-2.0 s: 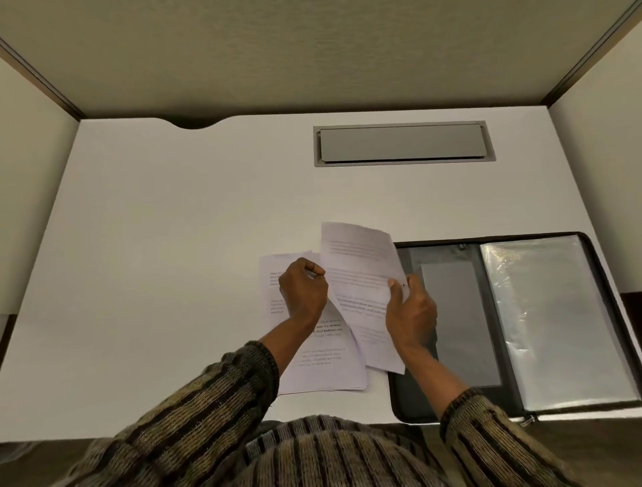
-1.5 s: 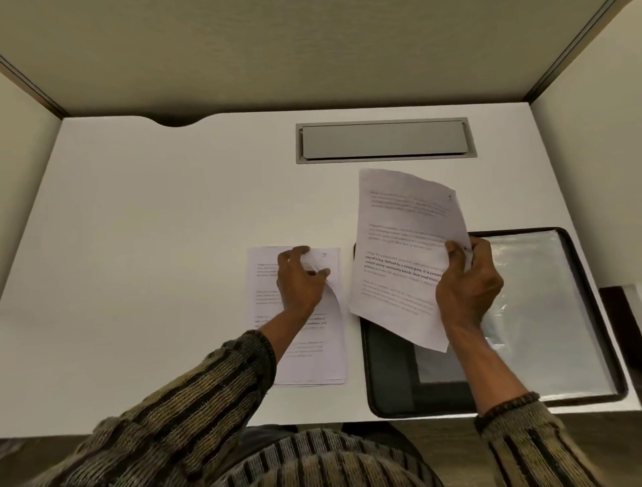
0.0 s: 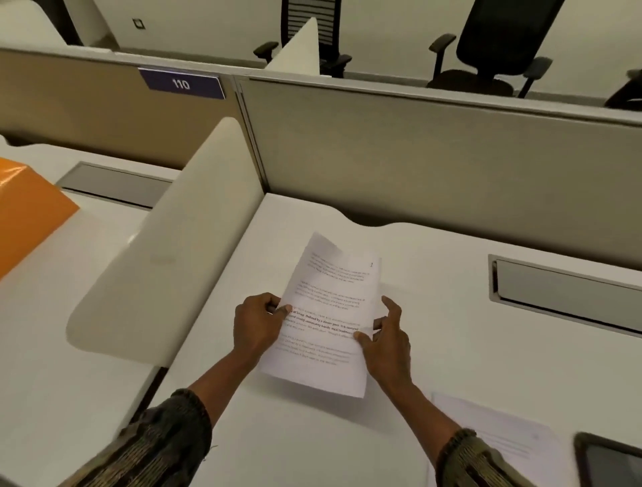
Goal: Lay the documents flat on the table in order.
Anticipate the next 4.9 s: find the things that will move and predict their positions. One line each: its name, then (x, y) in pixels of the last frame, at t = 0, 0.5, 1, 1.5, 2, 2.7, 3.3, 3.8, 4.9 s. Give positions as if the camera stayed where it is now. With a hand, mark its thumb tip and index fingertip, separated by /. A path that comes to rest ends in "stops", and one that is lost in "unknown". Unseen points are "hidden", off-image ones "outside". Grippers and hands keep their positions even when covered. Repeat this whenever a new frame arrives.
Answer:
printed paper sheet: (325, 317) (295, 254) (292, 250) (285, 239) stops
stack of printed papers: (497, 452) (497, 452) (497, 452) (497, 452) (497, 452) (497, 452) outside outside outside
left hand: (289, 306)/(284, 311) (264, 245)/(260, 245) (276, 249)/(263, 231) (279, 249)/(262, 231) (297, 269)/(287, 254) outside outside (508, 481)/outside outside
right hand: (355, 330)/(382, 297) (316, 264)/(326, 249) (298, 279)/(306, 258) (285, 271)/(295, 247) (335, 299)/(337, 278) outside/(559, 486) outside outside outside

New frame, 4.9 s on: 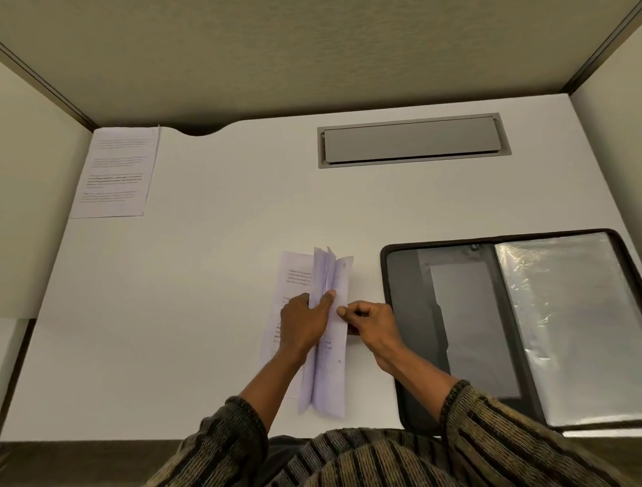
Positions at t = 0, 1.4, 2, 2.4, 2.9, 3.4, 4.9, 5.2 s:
printed paper sheet: hidden hidden hidden hidden (350, 324) (344, 316) (373, 199) (326, 221)
stack of printed papers: (311, 329) (317, 329) (318, 327) (319, 329) (317, 329) (313, 326) (331, 327) (334, 321)
left hand: (330, 289)/(322, 313) (312, 295)/(314, 319) (345, 288)/(332, 310) (325, 292)/(318, 312) (320, 291)/(317, 313) (309, 284)/(306, 303) (307, 261)/(330, 289) (232, 236)/(281, 261)
right hand: (340, 310)/(337, 316) (346, 299)/(347, 302) (346, 299)/(342, 301) (354, 299)/(354, 303) (363, 296)/(367, 305) (370, 285)/(374, 291) (407, 202)/(407, 198) (355, 216)/(353, 207)

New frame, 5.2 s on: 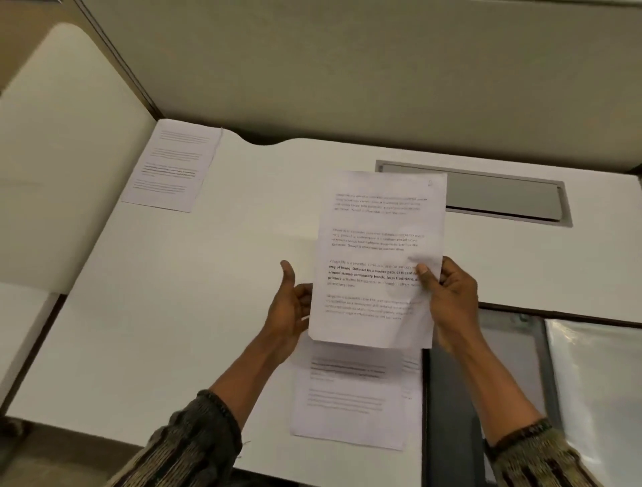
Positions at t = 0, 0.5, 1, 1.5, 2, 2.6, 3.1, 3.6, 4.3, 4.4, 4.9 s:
printed paper sheet: (378, 260) (272, 220) (253, 184) (244, 180) stops
stack of printed papers: (354, 380) (354, 380) (354, 380) (354, 380) (354, 380) (352, 359) (315, 368) (315, 362) (311, 367) stops
left hand: (290, 262)/(328, 294) (220, 228)/(213, 231) (205, 187)/(197, 190) (202, 184)/(185, 180) (274, 251)/(260, 257) (347, 350)/(333, 324) (336, 360)/(313, 339) (369, 356)/(324, 332) (332, 357)/(326, 361) (331, 355)/(327, 362) (328, 354)/(322, 353)
right hand: (420, 267)/(419, 258) (288, 216)/(296, 214) (261, 179)/(277, 175) (280, 184)/(296, 178) (345, 289)/(349, 282) (370, 366)/(405, 341) (343, 374)/(366, 342) (387, 365)/(387, 341) (369, 356)/(368, 351) (363, 353)/(365, 346) (349, 362)/(354, 351)

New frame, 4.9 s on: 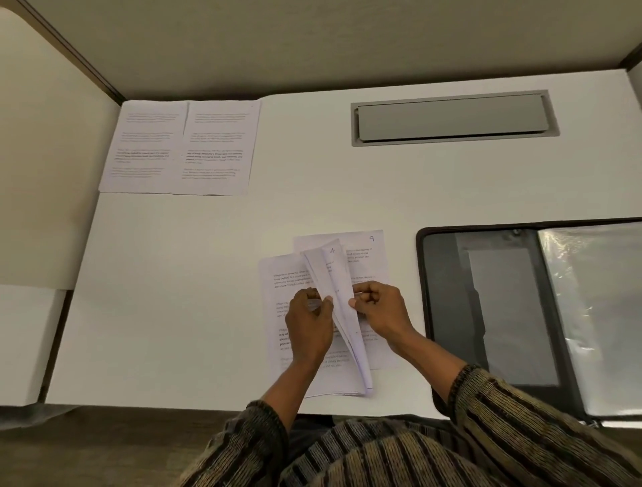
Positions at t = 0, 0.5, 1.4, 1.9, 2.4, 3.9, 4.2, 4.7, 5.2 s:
printed paper sheet: hidden hidden (351, 315) (385, 298) (452, 245) (302, 150) (300, 154) (291, 145) (293, 146)
stack of printed papers: (319, 317) (319, 319) (319, 313) (331, 309) (346, 300) (323, 253) (323, 253) (323, 253) (341, 284)
left hand: (328, 298)/(323, 298) (321, 300)/(326, 293) (331, 275)/(330, 285) (348, 263)/(346, 271) (382, 264)/(355, 239) (261, 147)/(252, 151) (260, 151)/(249, 146) (259, 145)/(252, 143) (323, 231)/(313, 243)
right hand: (350, 302)/(353, 292) (342, 303)/(344, 288) (348, 301)/(363, 284) (413, 280)/(417, 273) (475, 226)/(479, 223) (318, 136)/(331, 137) (317, 140)/(336, 127) (323, 132)/(343, 124) (371, 238)/(378, 234)

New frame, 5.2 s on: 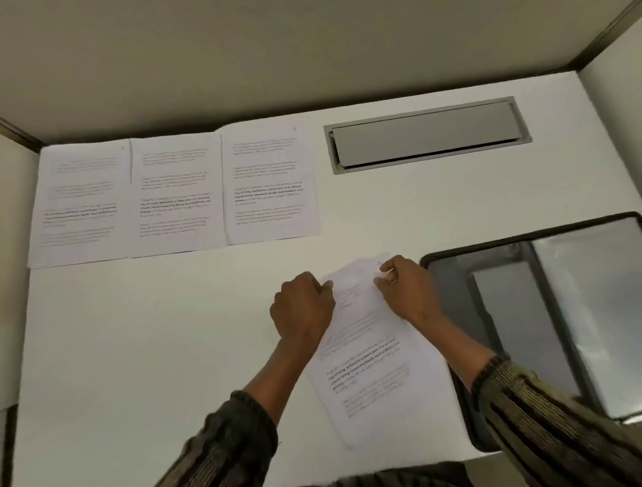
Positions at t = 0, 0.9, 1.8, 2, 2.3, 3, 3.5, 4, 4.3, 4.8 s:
printed paper sheet: hidden hidden (379, 353) (377, 356) (376, 359) (393, 363) (455, 278) (438, 220) (396, 178) (364, 163)
stack of printed papers: (366, 349) (351, 354) (335, 354) (332, 353) (330, 354) (323, 355) (332, 351) (335, 355) stops
left hand: (326, 281)/(317, 296) (379, 338)/(348, 342) (349, 334)/(349, 349) (342, 333)/(339, 342) (337, 333)/(328, 346) (338, 335)/(333, 345) (384, 321)/(362, 353) (384, 252)/(375, 274) (350, 205)/(341, 215) (331, 180)/(322, 186)
right hand: (377, 278)/(383, 272) (392, 350)/(399, 335) (386, 352)/(403, 331) (377, 351)/(399, 338) (385, 353)/(398, 346) (425, 350)/(433, 352) (502, 261)/(504, 266) (483, 202)/(482, 207) (432, 168)/(436, 175) (390, 154)/(401, 154)

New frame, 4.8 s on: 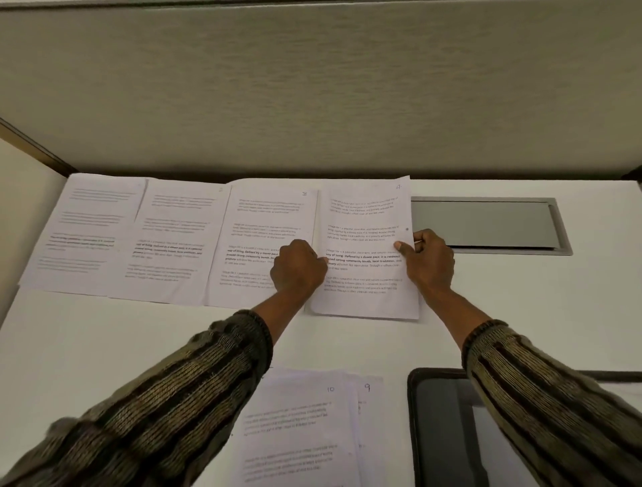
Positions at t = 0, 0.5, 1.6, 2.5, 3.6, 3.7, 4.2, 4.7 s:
printed paper sheet: hidden hidden hidden (333, 481) outside outside (449, 439) (450, 326)
left hand: (326, 258)/(314, 262) (322, 260)/(305, 255) (327, 422)/(301, 432) (295, 459)/outside (289, 450)/(284, 471) (297, 448)/(291, 461) (346, 449)/outside (391, 341)/(376, 350)
right hand: (396, 242)/(409, 243) (393, 246)/(415, 240) (364, 435)/(369, 429) (349, 477)/(369, 460) outside outside (514, 445)/(507, 454) (525, 321)/(509, 337)

